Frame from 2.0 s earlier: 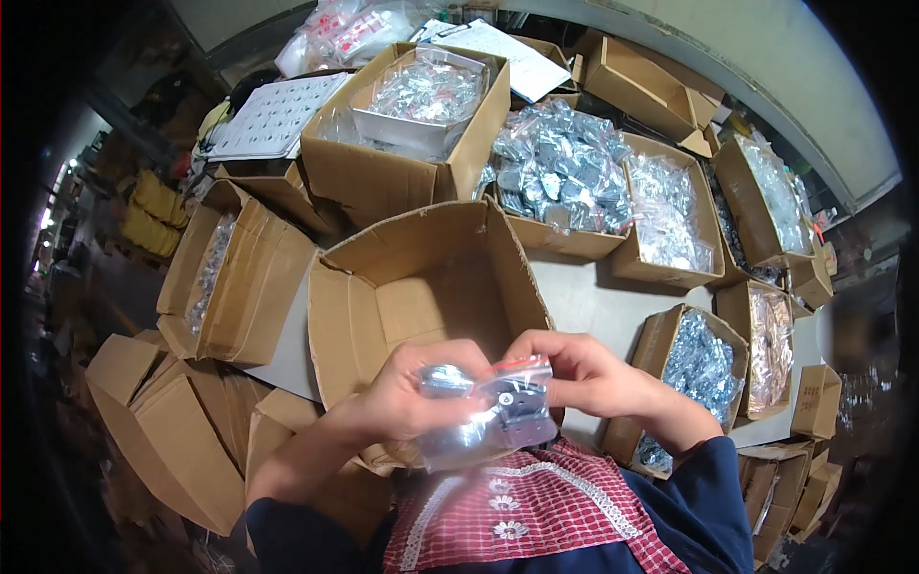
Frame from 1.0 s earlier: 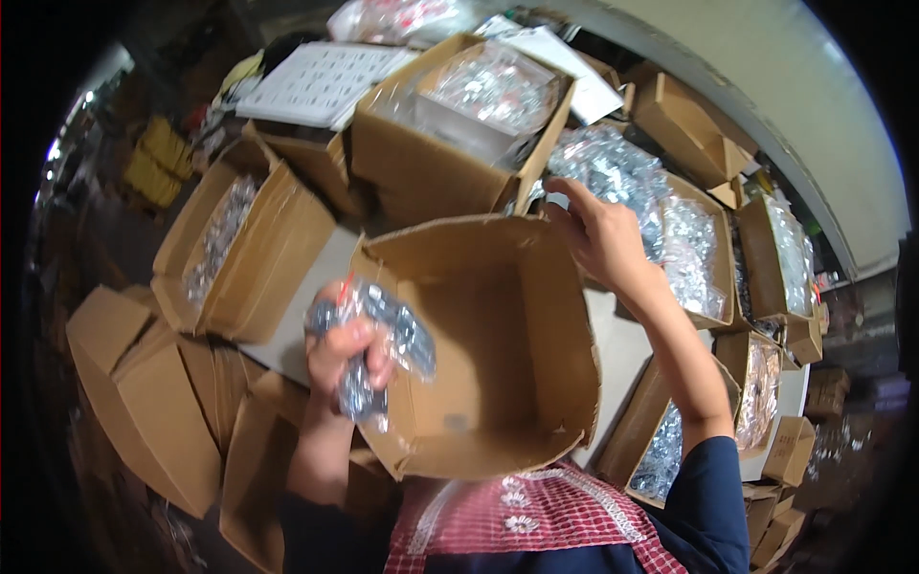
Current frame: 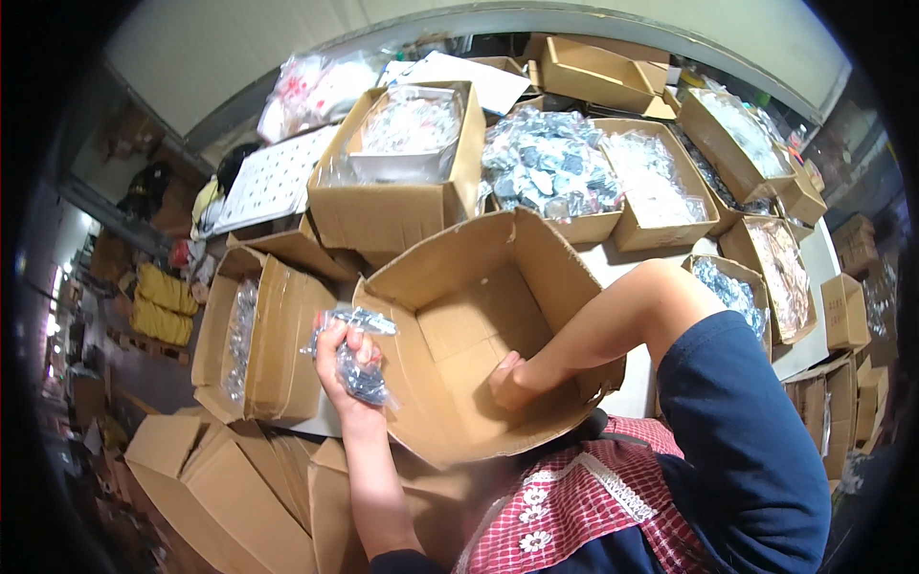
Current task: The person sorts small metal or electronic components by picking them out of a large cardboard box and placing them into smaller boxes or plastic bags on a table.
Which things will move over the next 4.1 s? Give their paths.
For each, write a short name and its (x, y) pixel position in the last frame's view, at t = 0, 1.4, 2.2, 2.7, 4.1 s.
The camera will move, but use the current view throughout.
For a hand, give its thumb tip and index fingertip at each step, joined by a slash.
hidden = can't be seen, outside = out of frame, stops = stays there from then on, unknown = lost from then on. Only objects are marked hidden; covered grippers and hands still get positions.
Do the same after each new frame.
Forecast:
bunch of small plastic bags of metal plates: (353, 352) (389, 351) (519, 105) (500, 120) hidden
left hand: (336, 321)/(337, 325) (382, 324)/(373, 322) (534, 102)/(531, 103) (504, 98)/(502, 105) (528, 131)/(503, 127)
right hand: (503, 412)/(501, 403) (521, 221)/(526, 219) (590, 122)/(579, 120) (548, 148)/(548, 128) (564, 105)/(562, 106)

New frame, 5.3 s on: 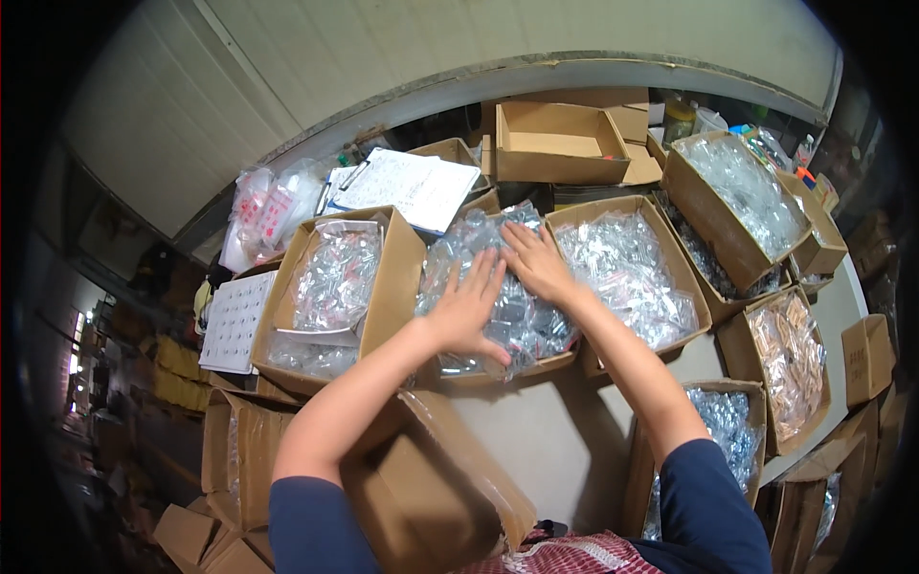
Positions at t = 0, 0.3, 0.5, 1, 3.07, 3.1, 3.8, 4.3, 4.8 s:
large empty cardboard box: (431, 485) (431, 485) (431, 485) (431, 485) outside outside outside hidden hidden
left hand: (506, 360)/(500, 262) (509, 358)/(494, 270) (504, 368)/(488, 282) (492, 373)/(488, 284) unknown
right hand: (508, 255)/(507, 229) (514, 260)/(515, 235) (510, 254)/(510, 236) (499, 224)/(503, 220) outside outside outside unknown

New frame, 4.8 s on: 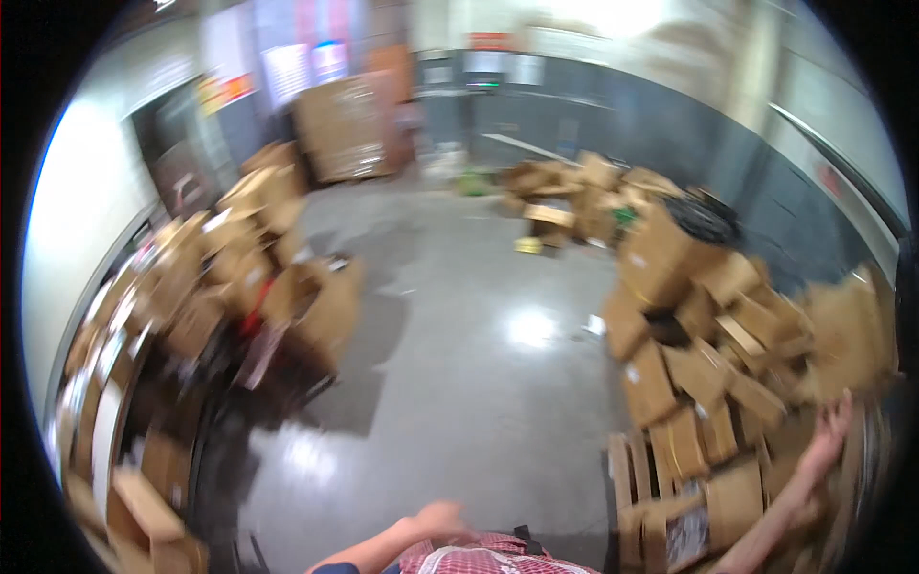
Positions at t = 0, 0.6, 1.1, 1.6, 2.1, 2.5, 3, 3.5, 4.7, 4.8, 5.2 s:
cardboard box of bagged wooden dowels: (129, 318) (129, 318) (129, 318) (129, 318) (129, 318) (129, 318) (129, 318) (143, 321) (80, 349) (69, 359) (67, 389)
left hand: (479, 533)/(470, 520) (385, 568)/(396, 565) (274, 530)/(286, 530) (210, 489)/(220, 495) (162, 462)/(164, 464) (118, 408)/(115, 406) (124, 410)/(124, 412) (119, 440)/(114, 439) (84, 376)/(76, 379) (82, 377)/(71, 380) (86, 420)/(80, 425)
right hand: (833, 423)/(839, 400) (355, 569)/(350, 567) (313, 494)/(313, 492) (203, 425)/(204, 427) (120, 387)/(115, 381) (111, 357)/(105, 348) (113, 362)/(113, 354) (148, 318)/(150, 320) (89, 337)/(90, 339) (83, 353)/(84, 356) (75, 384)/(81, 389)

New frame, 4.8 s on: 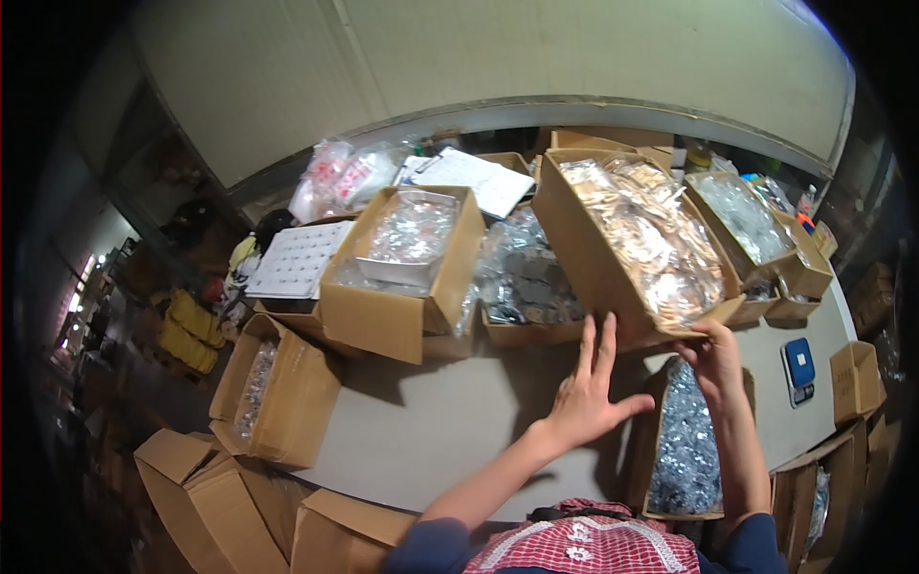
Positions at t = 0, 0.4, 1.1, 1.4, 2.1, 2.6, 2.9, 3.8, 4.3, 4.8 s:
cardboard box of bagged wooden dowels: (642, 244) (541, 244) (534, 224) stops
cardboard box of bluish metal parts: (689, 438) (689, 438) (689, 438) (689, 438) (710, 422) (738, 378) (736, 378) (728, 375) (729, 381) (735, 383)
left hand: (643, 399)/(601, 317) (514, 353)/(483, 323) (510, 330)/(513, 330) (605, 407)/(601, 390) (683, 437)/(673, 404) (716, 388)/(704, 384) (715, 389)/(694, 394) (632, 376)/(645, 323) (634, 372)/(639, 320) (623, 278)/(614, 274)
right hand: (697, 326)/(687, 321) (592, 318)/(586, 322) (585, 319)/(598, 284) (677, 459)/(680, 433) (758, 433)/(765, 412) (777, 391)/(781, 389) (776, 390)/(778, 391) (772, 391)/(774, 386) (771, 394)/(774, 386) (777, 398)/(784, 397)

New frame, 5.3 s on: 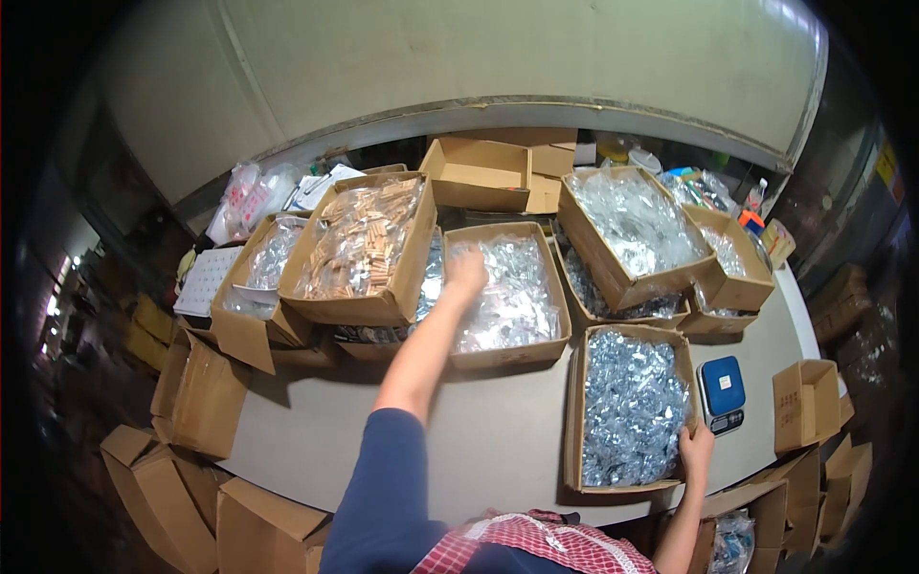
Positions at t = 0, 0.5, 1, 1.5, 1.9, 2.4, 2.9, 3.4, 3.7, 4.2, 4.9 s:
cardboard box of bagged silver screws: (504, 293) (501, 354) stops
cardboard box of clear plastic packets: (633, 230) (633, 230) (633, 230) (633, 230) (633, 230) (609, 259) (612, 268) (518, 261) (504, 263) (498, 265) (497, 270)
left hand: (475, 266)/(474, 257) (437, 315)/(428, 299) (493, 335)/(487, 301) (446, 299)/(449, 290) (461, 323)/(461, 301) (561, 281)/(570, 300) (567, 331)/(550, 288) (469, 336)/(458, 295) (451, 331)/(449, 297) (437, 326)/(433, 289) (444, 323)/(439, 308)
right hand: (684, 429)/(692, 423) (683, 427)/(694, 410) (699, 384)/(713, 360) (682, 287)/(674, 242) unknown

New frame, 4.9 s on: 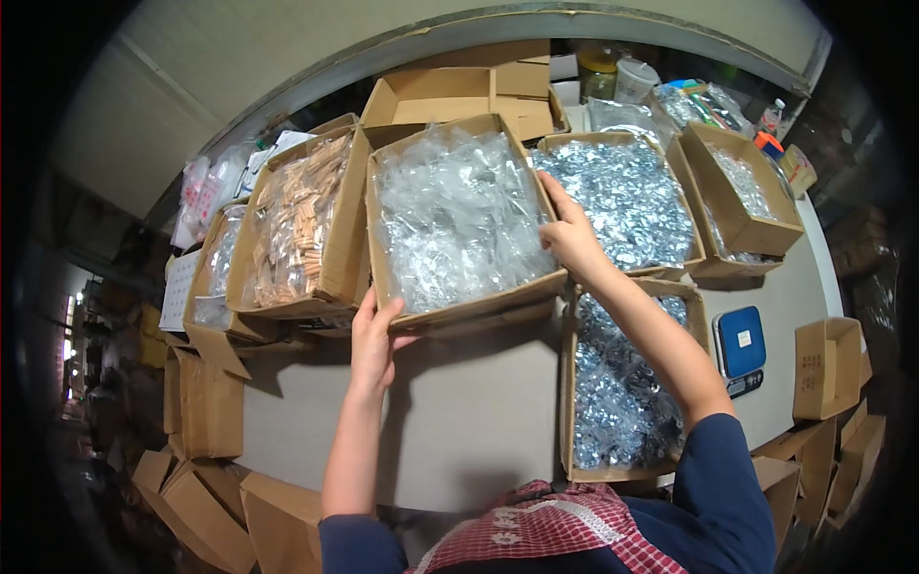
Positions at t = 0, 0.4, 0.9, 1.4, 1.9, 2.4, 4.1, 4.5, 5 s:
cardboard box of bluish metal parts: (629, 382) (629, 382) (632, 379) (632, 381) (700, 328) (639, 183) (641, 172) stops
stacked pair of small boxes of bagged hardware: (738, 197) (738, 197) (738, 197) (738, 197) (738, 197) (738, 197) (737, 198) (713, 198) (697, 178)
left hand: (402, 303)/(400, 281) (489, 384)/(480, 364) (576, 382)/(564, 375) (577, 389)/(548, 401) (602, 331)/(577, 341) (562, 178)/(547, 186) (696, 299)/(715, 265) (690, 278)/(698, 265) (702, 265)/(703, 263)
right hand: (543, 235)/(540, 179) (693, 313)/(701, 285) (694, 356)/(691, 353) (685, 368)/(700, 386) (766, 306)/(778, 325) (684, 146)/(694, 155) (783, 252)/(776, 254) (768, 248)/(753, 243) (770, 235)/(761, 229)

